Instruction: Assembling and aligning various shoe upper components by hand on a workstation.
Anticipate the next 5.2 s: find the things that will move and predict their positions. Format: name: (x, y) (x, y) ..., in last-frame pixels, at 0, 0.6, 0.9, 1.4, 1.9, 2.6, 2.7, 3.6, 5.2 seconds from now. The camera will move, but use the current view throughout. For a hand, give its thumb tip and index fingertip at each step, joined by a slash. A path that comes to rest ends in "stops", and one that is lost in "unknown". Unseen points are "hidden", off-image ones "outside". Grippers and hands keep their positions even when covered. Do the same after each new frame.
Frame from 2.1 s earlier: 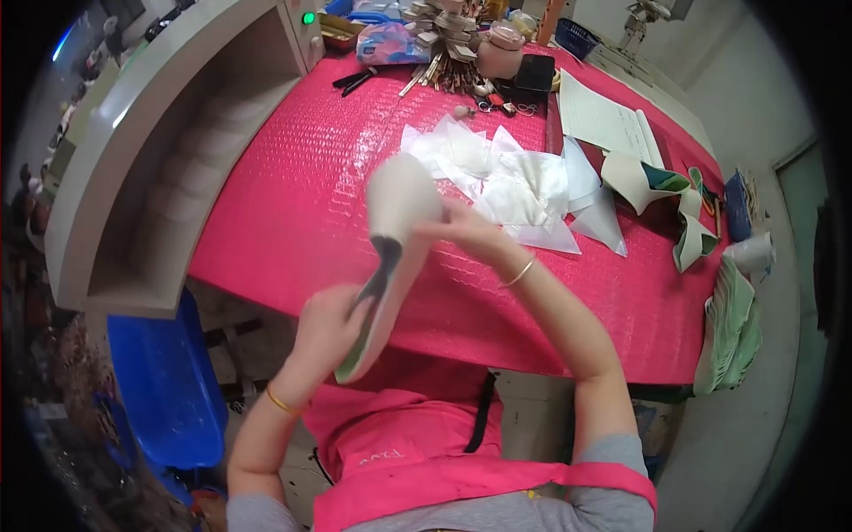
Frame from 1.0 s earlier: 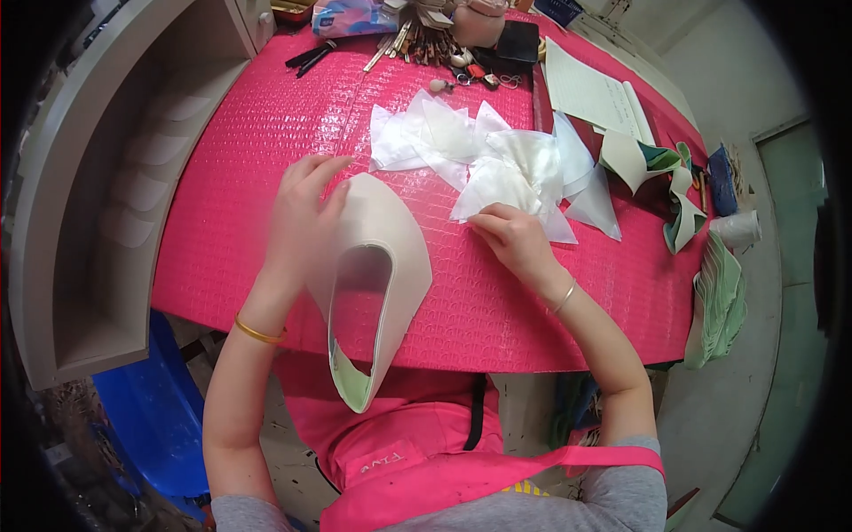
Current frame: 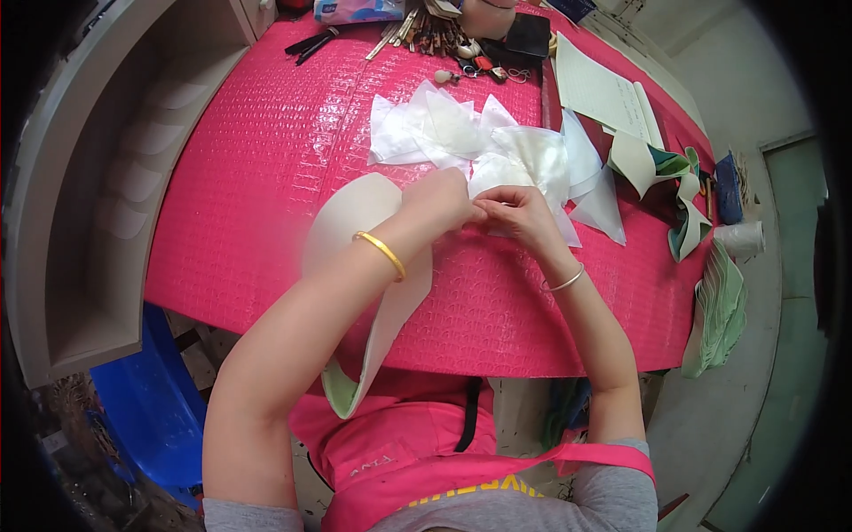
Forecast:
cream shoe upper with green and teal lining: (373, 286) (373, 286) (373, 286) (373, 286) (373, 286) (348, 343) (342, 344) (327, 343) (328, 359)
white triangular toe reinforcement: hidden (493, 213) (500, 221) (527, 213) (485, 265) (430, 275) (402, 294) (341, 298) (339, 286)
bunch of white triangular sheets: (522, 166) (522, 169) (526, 170) (571, 177) (522, 186) stops
left hand: (476, 215)/(455, 217) (461, 227)/(447, 215) (479, 232)/(482, 207) (487, 239)/(487, 222) (510, 229)/(502, 231) (319, 325)/(292, 291) (338, 333)/(321, 302) (298, 305)/(300, 316) (287, 358)/(287, 341)
right hand: (482, 204)/(474, 206) (530, 182)/(526, 183) (513, 180)/(515, 181) (618, 184)/(623, 185) (515, 314)/(528, 282) (405, 305)/(380, 289) (383, 294)/(368, 295) (363, 284)/(371, 301) (375, 325)/(375, 311)

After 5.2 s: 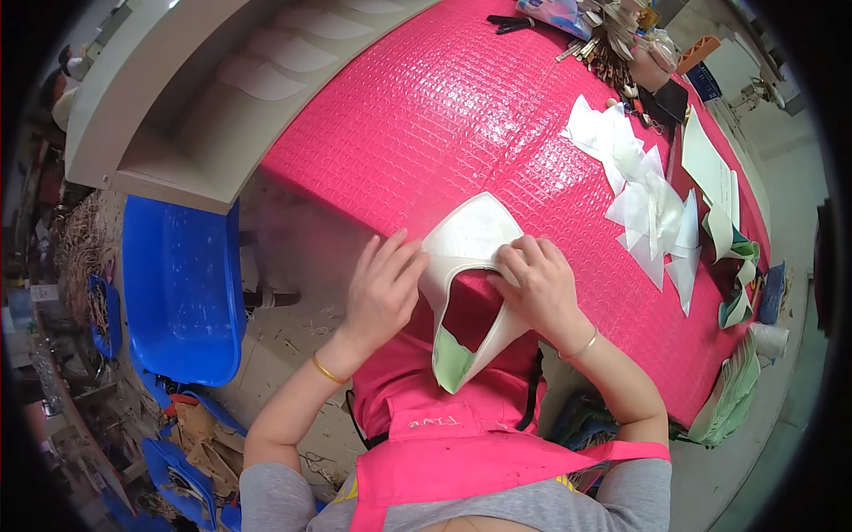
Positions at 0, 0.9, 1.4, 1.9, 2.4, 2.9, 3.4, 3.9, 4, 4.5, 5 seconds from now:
cream shoe upper with green and teal lining: (473, 286) (494, 196) (494, 196) (494, 196) (494, 196) (494, 196) (494, 196) (494, 196) (494, 196) (601, 178) (604, 169)
white triangular toe reinforcement: (475, 233) (482, 137) (482, 137) (482, 137) (482, 137) (482, 137) (482, 137) (482, 137) (482, 137) hidden hidden
curved translucent heel stiffener: (260, 80) (260, 80) (260, 80) (260, 80) (425, 248) (529, 245) (681, 245) (651, 299) (643, 302) (654, 244) (615, 200)
left hand: (411, 278)/(422, 260) outside (473, 442)/(499, 448) (301, 98)/(298, 102) (288, 56)/(291, 42) (522, 299)/(547, 275) outside (413, 399)/(454, 320) (400, 328)/(443, 268) (629, 215)/(628, 229) (630, 179)/(649, 210)
right hand: (504, 277)/(510, 264) (637, 284)/(634, 264) (538, 291)/(534, 254) (537, 330)/(524, 281) (486, 208)/(471, 214) (554, 164)/(496, 152) (704, 258)/(682, 229) (656, 323)/(652, 294) (653, 324)/(645, 296) (687, 281)/(693, 251) (666, 249)/(669, 215)

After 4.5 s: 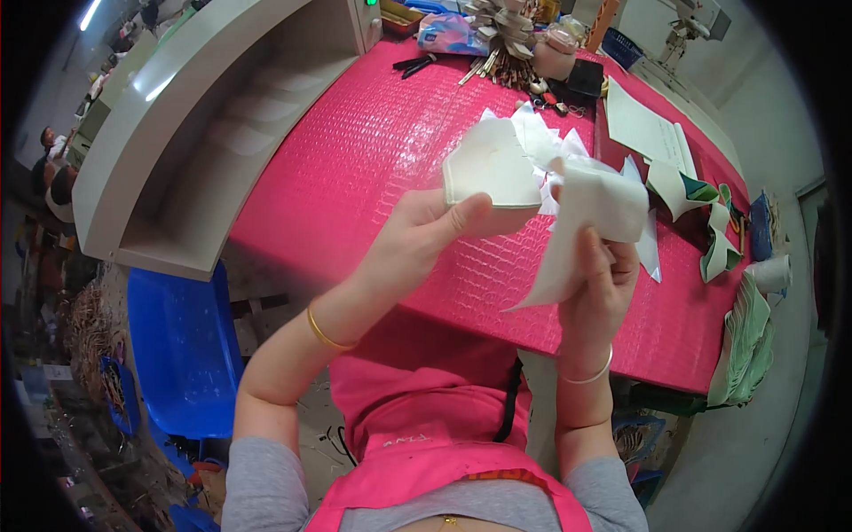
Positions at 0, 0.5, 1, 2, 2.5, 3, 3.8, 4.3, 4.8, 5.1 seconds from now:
cream shoe upper with green and teal lining: (490, 173) (490, 164) (536, 125) (465, 179) (455, 207) (480, 212) (434, 172) (439, 182) (430, 154) (421, 198)
curved translucent heel stiffener: (592, 219) (544, 191) (530, 165) (481, 205) (470, 252) (487, 266) (438, 185) (447, 194) (475, 194) (460, 202)
left hand: (478, 192)/(506, 207) (462, 161)/(520, 182) (518, 64)/(541, 114) (464, 257)/(473, 245) (445, 287)/(457, 270) (472, 278)/(468, 224) (383, 161)/(407, 164) (382, 159)/(407, 169) (474, 248)/(462, 243) (420, 214)/(444, 218)
right hand: (590, 234)/(590, 203) (531, 209)/(527, 177) (523, 218)/(589, 162) (513, 244)/(518, 227) (471, 205)/(472, 200) (475, 233)/(477, 221) (436, 236)/(430, 214) (426, 238)/(420, 224) (517, 168)/(473, 182) (470, 189)/(442, 200)

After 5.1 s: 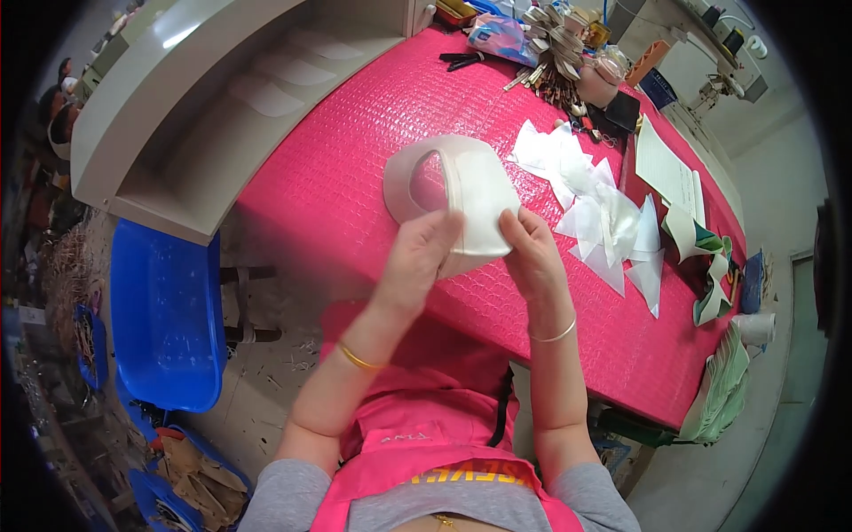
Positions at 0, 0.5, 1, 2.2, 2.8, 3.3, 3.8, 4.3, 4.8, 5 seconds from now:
cream shoe upper with green and teal lining: (453, 197) (413, 174) (370, 210) (471, 168) (448, 167) (468, 219) (465, 223) (466, 123) (432, 218) (425, 212)
curved translucent heel stiffener: (482, 206) (409, 158) hidden hidden hidden hidden hidden hidden hidden hidden
left hand: (468, 219)/(489, 226) (394, 206)/(351, 166) (343, 178)/(335, 205) (464, 245)/(483, 231) (422, 208)/(449, 187) (467, 319)/(481, 326) (470, 258)/(472, 249) (479, 186)/(477, 185) (446, 262)/(442, 254) (451, 244)/(439, 241)
right hand: (514, 201)/(478, 205) (393, 195)/(398, 175) (404, 151)/(418, 137) (508, 110)/(503, 129) (475, 90)/(480, 117) (520, 215)/(537, 208) (527, 252)/(521, 235) (538, 186)/(530, 174) (489, 246)/(493, 247) (478, 240)/(485, 228)

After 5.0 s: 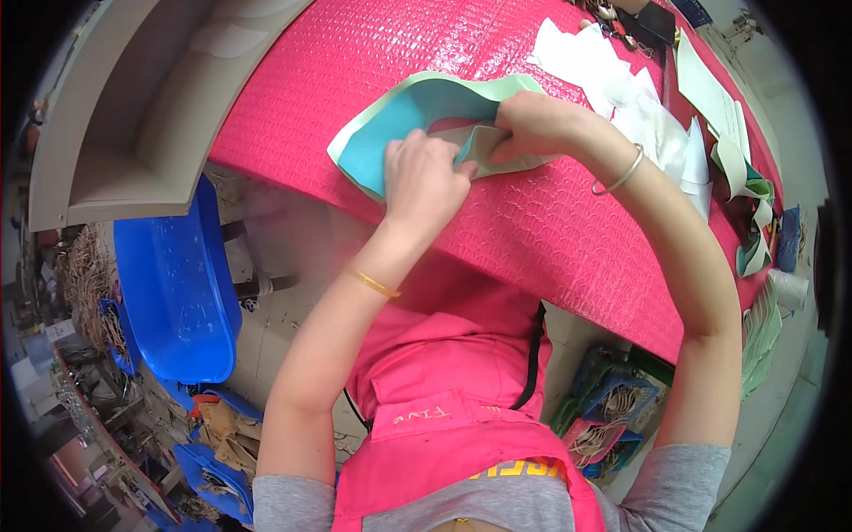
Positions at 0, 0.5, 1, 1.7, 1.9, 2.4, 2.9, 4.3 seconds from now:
cream shoe upper with green and teal lining: (433, 130) (432, 137) (428, 135) (435, 124) (441, 115) (532, 96) (499, 97) (492, 107)
left hand: (469, 167)/(453, 164) (493, 231)/(512, 204) (495, 209)/(495, 173) (525, 197)/(528, 160) (541, 189)/(542, 157) (527, 185)/(523, 182) (543, 180)/(549, 153) (448, 221)/(447, 213)
right hand: (501, 161)/(509, 146) (503, 163)/(506, 142) (507, 153)/(514, 143) (529, 138)/(532, 135) (513, 120)/(510, 115) (570, 137)/(566, 124) (552, 122)/(557, 118) (491, 171)/(478, 153)

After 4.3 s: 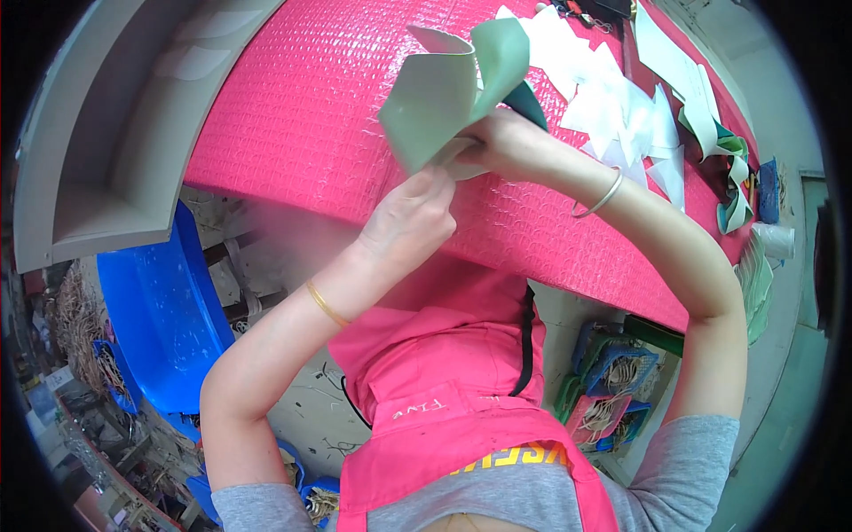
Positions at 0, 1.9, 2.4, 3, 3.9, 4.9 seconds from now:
cream shoe upper with green and teal lining: (455, 96) (480, 98) (491, 99) (501, 104) (498, 105) (538, 138)
left hand: (425, 213)/(422, 205) (466, 204)/(482, 167) (487, 199)/(500, 159) (529, 191)/(524, 149) (450, 207)/(449, 167) (499, 252)/(518, 221)
right hand: (461, 159)/(446, 143) (501, 147)/(482, 127) (511, 134)/(495, 121) (523, 111)/(514, 97) (496, 199)/(482, 147) (581, 221)/(576, 197)

